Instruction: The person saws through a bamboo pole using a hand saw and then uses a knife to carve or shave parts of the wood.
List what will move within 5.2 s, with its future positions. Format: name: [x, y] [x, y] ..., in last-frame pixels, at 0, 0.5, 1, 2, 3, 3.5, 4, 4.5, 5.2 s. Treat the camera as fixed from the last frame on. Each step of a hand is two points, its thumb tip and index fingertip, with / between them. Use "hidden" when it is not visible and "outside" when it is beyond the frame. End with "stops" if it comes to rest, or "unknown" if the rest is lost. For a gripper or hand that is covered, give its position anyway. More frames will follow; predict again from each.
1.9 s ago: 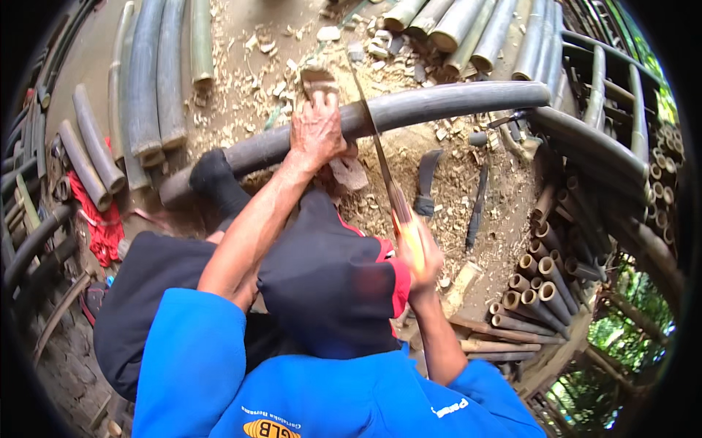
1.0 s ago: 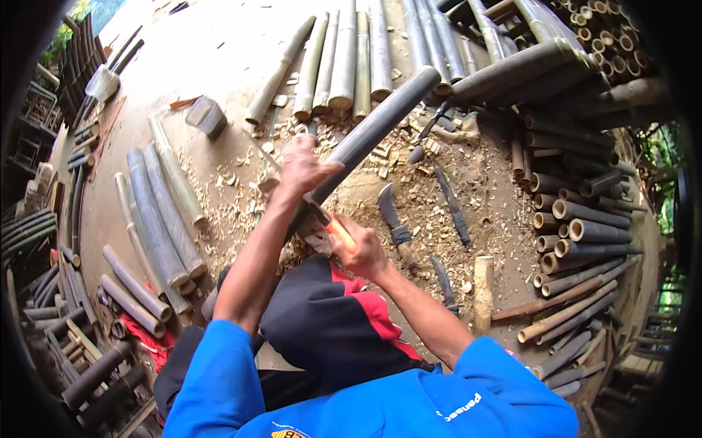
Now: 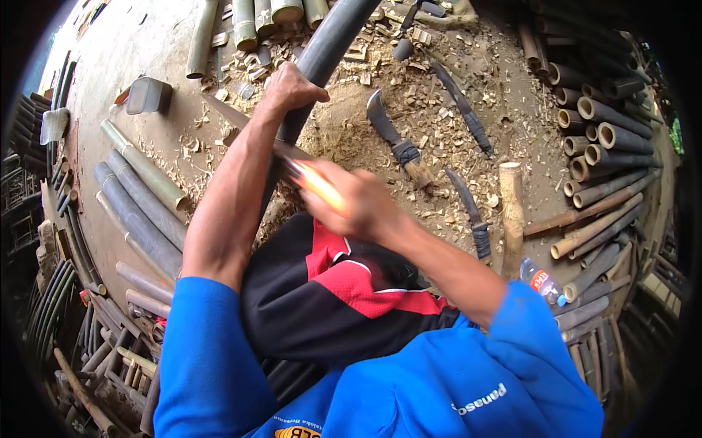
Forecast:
hand saw with orange handle: [279, 149] [278, 144] [278, 152] [283, 145] [285, 156] [364, 210] [372, 202] [381, 204] [274, 136]
dark bamboo pole section with node at end: [269, 181] [262, 191] [264, 193] [241, 226] [239, 223] [244, 229] [241, 232] [243, 227] [246, 222]
dark gray bamboo pole section: [329, 44] [328, 54] [321, 53] [332, 41] [320, 49] [326, 51] [324, 48] [335, 36] [340, 32]
left hand: [324, 97]/[297, 86] [333, 97]/[303, 84] [321, 97]/[295, 86] [285, 185]/[258, 171] [282, 186]/[253, 171] [276, 186]/[261, 177] [276, 181]/[260, 172] [282, 175]/[263, 166] [290, 174]/[262, 161]
right hand: [311, 200]/[314, 169] [311, 192]/[316, 170] [320, 209]/[322, 178] [334, 188]/[328, 154] [330, 202]/[330, 174] [413, 266]/[407, 224] [446, 271]/[438, 234] [438, 262]/[429, 231] [329, 178]/[327, 165]

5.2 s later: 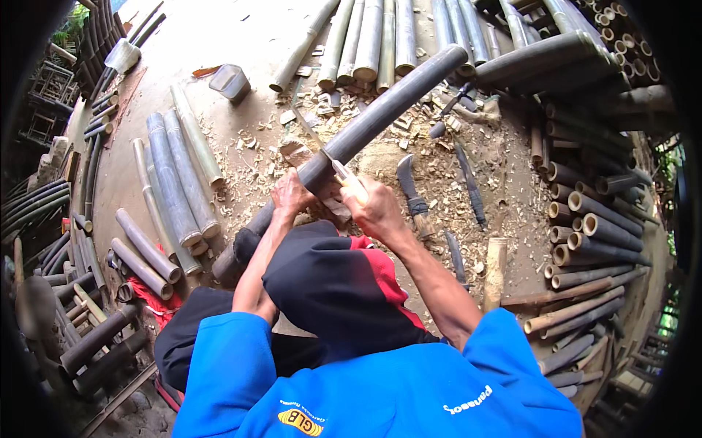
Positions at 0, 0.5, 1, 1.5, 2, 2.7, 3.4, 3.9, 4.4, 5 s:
hand saw with orange handle: [327, 153] [355, 168] [374, 143] [355, 124] [380, 125] [386, 114] [379, 128] [376, 124] [396, 127] [408, 129]
dark bamboo pole section with node at end: [269, 216] [266, 211] [300, 200] [305, 199] [309, 194] stops
dark gray bamboo pole section: [395, 101] [380, 103] [386, 92] [388, 106] [386, 106] [381, 106] [382, 109] [388, 113] [393, 105] [390, 106]
left hand: [315, 198]/[296, 180] [309, 207]/[287, 183] [368, 136]/[347, 115] [371, 142]/[356, 130] [371, 142]/[355, 127] [369, 138]/[354, 124] [371, 144]/[356, 130] stops
right hand: [355, 199]/[355, 190] [363, 219]/[367, 207] [357, 224]/[368, 202] [345, 205]/[353, 184] [367, 226]/[366, 205] [381, 228]/[382, 204] [366, 245]/[381, 214] [382, 257]/[391, 227] [379, 252]/[380, 231] [413, 268]/[413, 240]

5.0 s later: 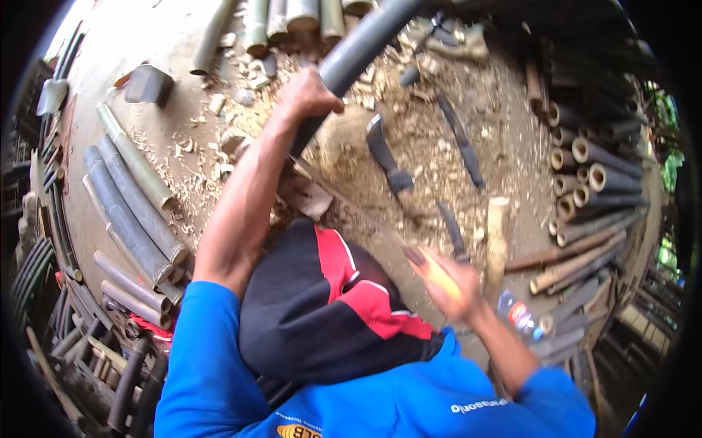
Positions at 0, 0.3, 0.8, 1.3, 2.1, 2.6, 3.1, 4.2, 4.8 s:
hand saw with orange handle: [367, 217] [322, 194] [377, 220] [318, 189] [515, 195] [505, 147] stops
dark bamboo pole section with node at end: [279, 181] [275, 185] [282, 179] [243, 215] [243, 215] [243, 215] [243, 215] [186, 103] [162, 101]
dark gray bamboo pole section: [351, 57] [355, 53] [363, 67] [373, 78] [373, 78] [373, 78] [373, 78] [375, 81] [365, 90]
left hand: [336, 107]/[314, 87] [336, 107]/[311, 84] [345, 116]/[317, 97] [334, 68]/[293, 9] [256, 303]/[276, 288] [261, 306]/[294, 306] [260, 291]/[247, 260] [203, 106]/[178, 111] [317, 100]/[307, 87]
right hand: [409, 269]/[405, 235] [359, 255]/[358, 222] [401, 270]/[402, 239] [326, 213]/[329, 172] [473, 220]/[492, 198] [428, 257]/[427, 254] [424, 230]/[420, 230] [350, 118]/[378, 113] [368, 119]/[363, 110]

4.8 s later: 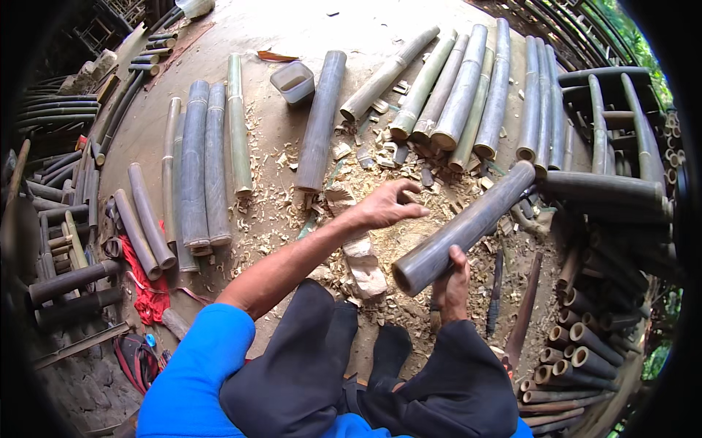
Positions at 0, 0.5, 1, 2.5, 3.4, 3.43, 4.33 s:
dark gray bamboo pole section: [465, 228] [352, 136] [341, 119] [338, 131] stops
notched wooden block: [358, 245] [358, 245] [359, 234] [409, 249] stops
curved machete with wrapped wooden handle: [440, 291] [440, 291] [440, 291] [517, 282] [514, 288] stops
left hand: [427, 211]/[419, 191] [370, 155]/[326, 118] [332, 144]/[308, 125] [299, 181]/[278, 186] [290, 178]/[288, 185] [286, 176]/[285, 183] [307, 148]/[312, 149]
right hand: [454, 249]/[445, 234] [396, 259]/[395, 241] [356, 279]/[382, 243] [507, 288]/[524, 283] [419, 312]/[426, 300] [418, 312]/[425, 300] [409, 307]/[422, 292]

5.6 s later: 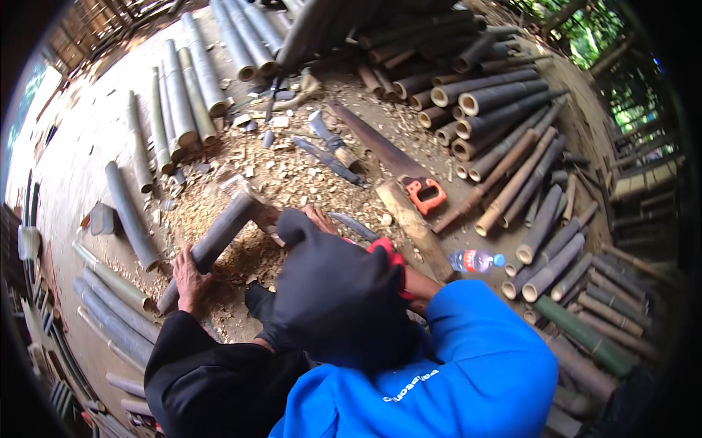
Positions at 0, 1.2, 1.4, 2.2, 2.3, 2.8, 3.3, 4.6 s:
dark bamboo pole section with node at end: [211, 247] [212, 247] [218, 241] [224, 267] stops
narrow knife with black wrapped handle: [358, 228] [358, 228] [358, 228] [288, 199] [275, 197] [261, 187] [302, 172] [252, 195]
left hand: [208, 271]/[187, 246] [240, 284]/[225, 262] [216, 259]/[202, 227] [246, 268]/[228, 237] [245, 267]/[227, 240] [246, 270]/[232, 250] [252, 266]/[236, 241] [244, 272]/[230, 254]
right hand: [301, 248]/[309, 222] [364, 222]/[368, 218] [382, 207]/[387, 205] [314, 222]/[306, 194] [302, 221]/[297, 194] [291, 219]/[289, 198] [304, 215]/[312, 205] [283, 223]/[282, 202]

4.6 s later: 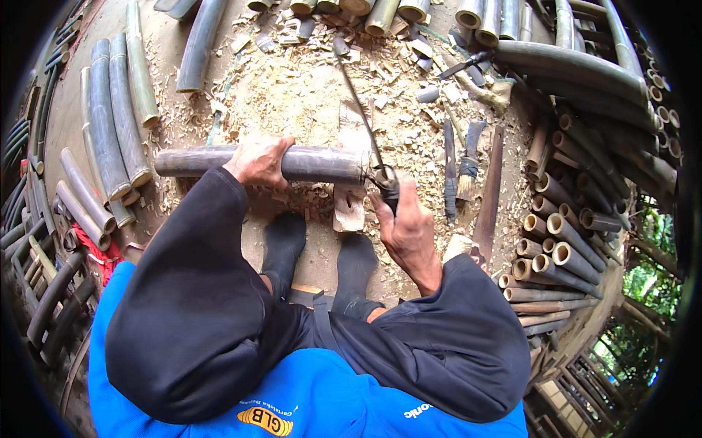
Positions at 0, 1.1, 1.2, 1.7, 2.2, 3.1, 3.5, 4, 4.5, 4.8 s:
dark bamboo pole section with node at end: [261, 163] [260, 165] [261, 163] [264, 163] [265, 160] [266, 130] [265, 129] [266, 126] [272, 139] [276, 137]
narrow knife with black wrapped handle: [369, 131] [364, 144] [367, 132] [383, 159] [376, 152] [372, 106] [375, 110] [398, 125] [385, 183] [429, 173]
left hand: [281, 182]/[283, 151] [283, 183]/[284, 149] [283, 183]/[283, 150] [286, 184]/[287, 147] [283, 171]/[292, 141] [292, 138]/[297, 115] [294, 141]/[297, 113] [295, 146]/[297, 115] [289, 153]/[298, 125] [282, 158]/[294, 122]
right hand: [375, 199]/[392, 177] [376, 193]/[393, 171] [374, 197]/[390, 176] [375, 202]/[394, 182] [384, 195]/[396, 187] [377, 167]/[397, 150] [381, 165]/[400, 155] [383, 175]/[396, 172] [357, 200]/[375, 192] [373, 196]/[402, 175]

